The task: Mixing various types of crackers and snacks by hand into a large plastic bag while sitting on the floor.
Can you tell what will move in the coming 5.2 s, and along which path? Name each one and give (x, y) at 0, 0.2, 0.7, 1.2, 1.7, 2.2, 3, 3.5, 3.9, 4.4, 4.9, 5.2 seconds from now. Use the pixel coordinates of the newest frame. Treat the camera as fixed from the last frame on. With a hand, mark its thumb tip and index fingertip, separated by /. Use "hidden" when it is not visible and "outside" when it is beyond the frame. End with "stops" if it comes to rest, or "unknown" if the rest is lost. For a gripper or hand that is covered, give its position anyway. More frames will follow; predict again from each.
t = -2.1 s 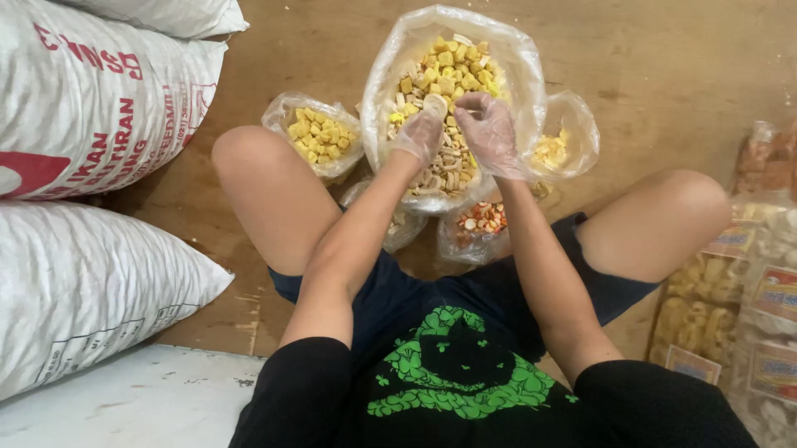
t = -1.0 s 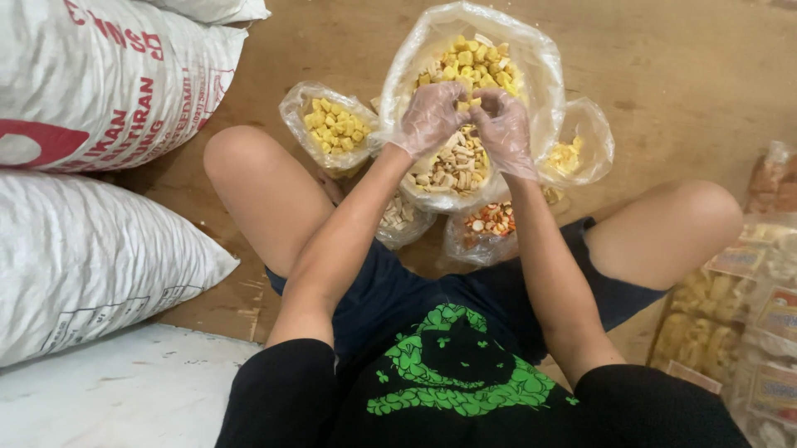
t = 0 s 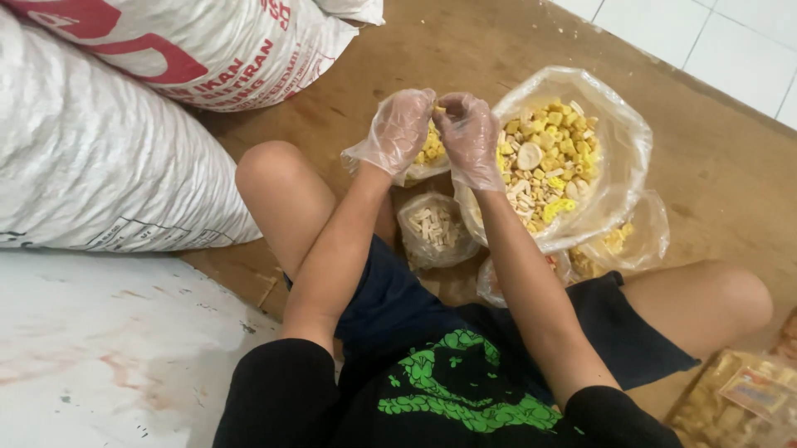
left hand: (428, 105)/(427, 114) (424, 102)/(425, 114) (422, 96)/(428, 100) (497, 106)/(500, 108) (557, 125)/(558, 129) (553, 148)/(542, 153) (514, 162)/(507, 164) (511, 167)/(505, 169) (512, 172)/(506, 172) (538, 159)/(543, 156) (547, 155)/(544, 156) (546, 154)/(541, 156)
right hand: (435, 108)/(440, 99) (430, 105)/(434, 96) (440, 101)/(445, 91) (525, 93)/(524, 89) (574, 127)/(576, 123) (572, 146)/(580, 140) (545, 184)/(540, 178) (542, 199)/(540, 185) (542, 188)/(542, 178) (557, 163)/(563, 155) (561, 156)/(572, 152) (561, 156)/(569, 151)

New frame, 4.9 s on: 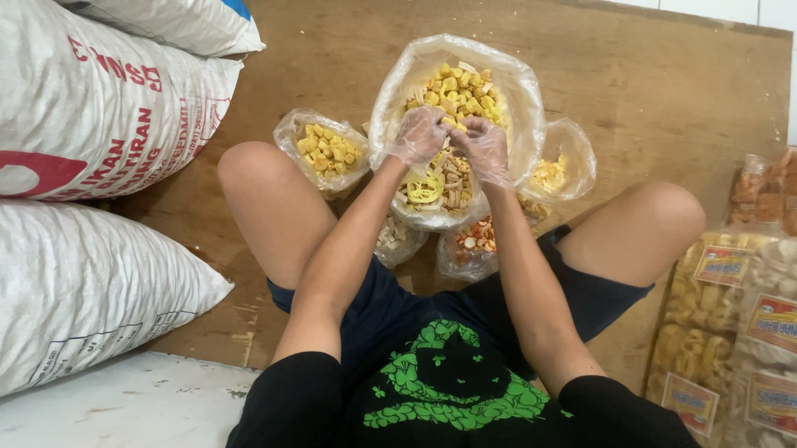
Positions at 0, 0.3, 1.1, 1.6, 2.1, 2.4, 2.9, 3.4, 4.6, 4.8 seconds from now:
small bunch of yellow cube crackers: (453, 124) (454, 125) (455, 123) (429, 125) (353, 115) (312, 112) (299, 115) hidden hidden hidden
left hand: (447, 129)/(446, 130) (445, 129)/(442, 133) (444, 138)/(443, 134) (417, 137)/(416, 136) (347, 118)/(348, 121) (307, 114)/(302, 123) (292, 123)/(285, 129) (290, 114)/(285, 117) (444, 137)/(442, 134) (438, 141)/(433, 135)
right hand: (452, 130)/(463, 121) (452, 130)/(459, 122) (450, 126)/(453, 114) (417, 131)/(421, 118) (348, 124)/(353, 110) (319, 122)/(311, 108) (301, 124)/(293, 110) (293, 119)/(301, 103) (457, 129)/(454, 120) (465, 140)/(460, 133)

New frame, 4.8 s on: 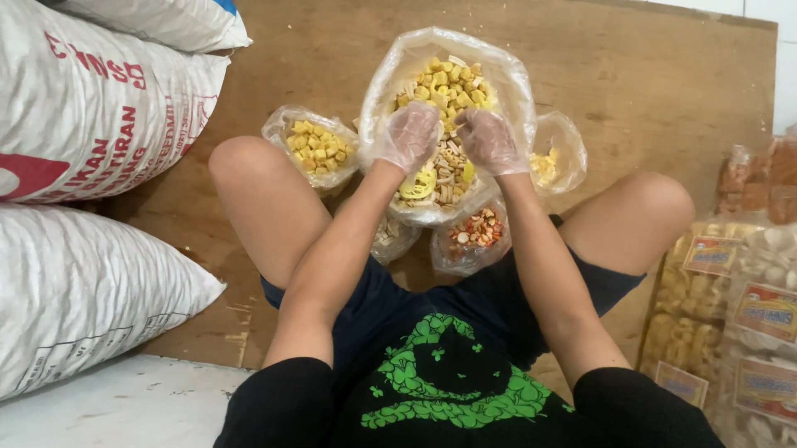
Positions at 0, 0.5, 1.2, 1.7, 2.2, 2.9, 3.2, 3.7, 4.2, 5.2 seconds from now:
pale yellow cracker chip: hidden hidden hidden hidden hidden hidden hidden (521, 108) (614, 109) hidden
left hand: (429, 134)/(424, 128) (413, 149)/(410, 143) (408, 147)/(406, 147) (427, 132)/(431, 131) (415, 88)/(428, 77) (408, 83)/(424, 77) (418, 87)/(428, 88) (506, 117)/(501, 127) (590, 108)/(586, 123) (585, 86)/(586, 100)
right hand: (456, 133)/(451, 125) (455, 152)/(453, 143) (449, 155)/(449, 146) (450, 148)/(447, 140) (467, 148)/(456, 131) (413, 157)/(415, 172) (439, 130)/(431, 141) (531, 115)/(538, 113) (624, 116)/(628, 115) (640, 110)/(636, 102)

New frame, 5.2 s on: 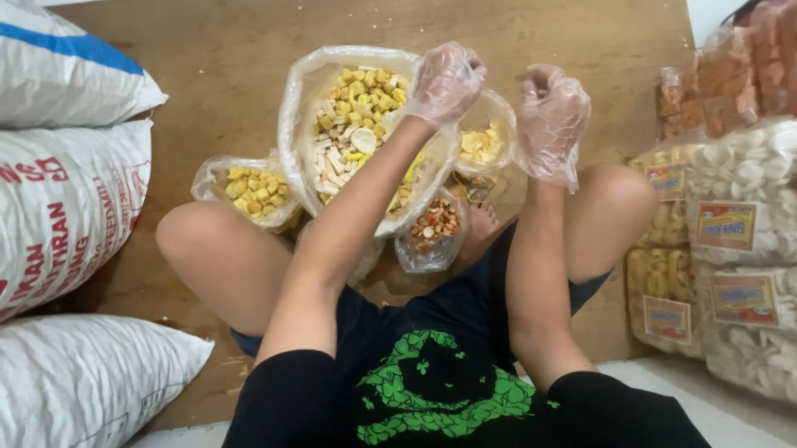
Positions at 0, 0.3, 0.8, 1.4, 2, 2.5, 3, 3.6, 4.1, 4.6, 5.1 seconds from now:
left hand: (478, 69)/(484, 82) (422, 69)/(426, 88) (373, 84)/(372, 105) (370, 86)/(371, 98) (388, 90)/(382, 90) (385, 105)/(380, 107) (375, 98)/(371, 103) (369, 89)/(378, 76) (372, 99)/(372, 100) (379, 103)/(377, 107) (361, 128)/(353, 123)
right hand: (530, 84)/(523, 78) (462, 79)/(460, 70) (395, 91)/(395, 86) (379, 97)/(375, 91) (373, 103)/(376, 102) (373, 110)/(369, 104) (350, 101)/(343, 92) (352, 88)/(339, 79) (332, 86)/(321, 77) (356, 106)/(343, 93) (361, 113)/(350, 100)

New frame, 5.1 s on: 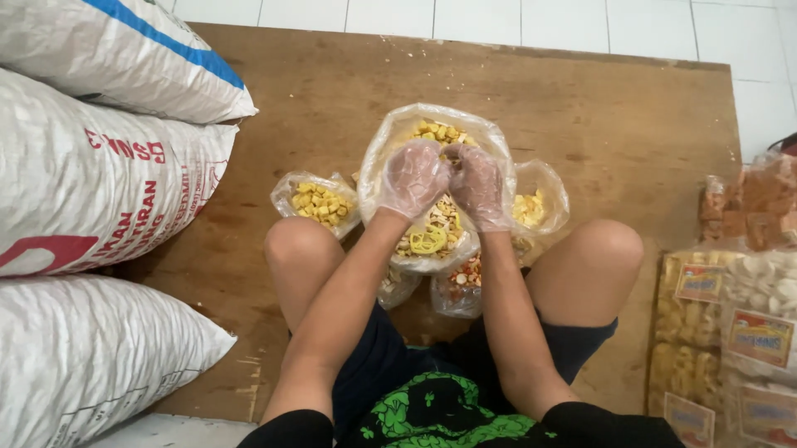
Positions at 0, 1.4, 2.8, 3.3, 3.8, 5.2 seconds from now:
small white cracker piece: hidden hidden hidden (432, 167) (424, 182) (367, 269)
left hand: (445, 179)/(437, 173) (408, 189)/(408, 195) (408, 192)/(408, 199) (438, 181)/(438, 185) (428, 189)/(419, 191) (359, 275)/(352, 267)
right hand: (448, 166)/(442, 154) (444, 192)/(441, 186) (437, 203)/(436, 201) (427, 181)/(422, 165) (418, 193)/(422, 178) (366, 285)/(364, 264)

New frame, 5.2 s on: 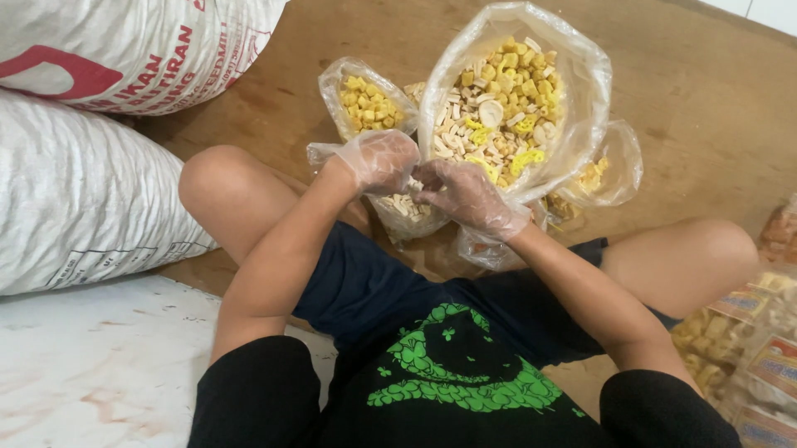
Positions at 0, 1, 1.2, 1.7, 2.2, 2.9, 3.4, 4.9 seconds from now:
left hand: (401, 190)/(395, 180) (508, 132)/(487, 135) (488, 145)/(483, 137) (472, 141)/(467, 142) (469, 146)/(462, 142) (511, 109)/(511, 108) (537, 95)/(544, 89) (537, 89)/(543, 86)
right hand: (411, 201)/(415, 176) (511, 120)/(511, 110) (507, 131)/(509, 120) (486, 162)/(492, 146) (486, 160)/(493, 142) (525, 115)/(530, 98) (526, 97)/(534, 90) (536, 88)/(548, 73)

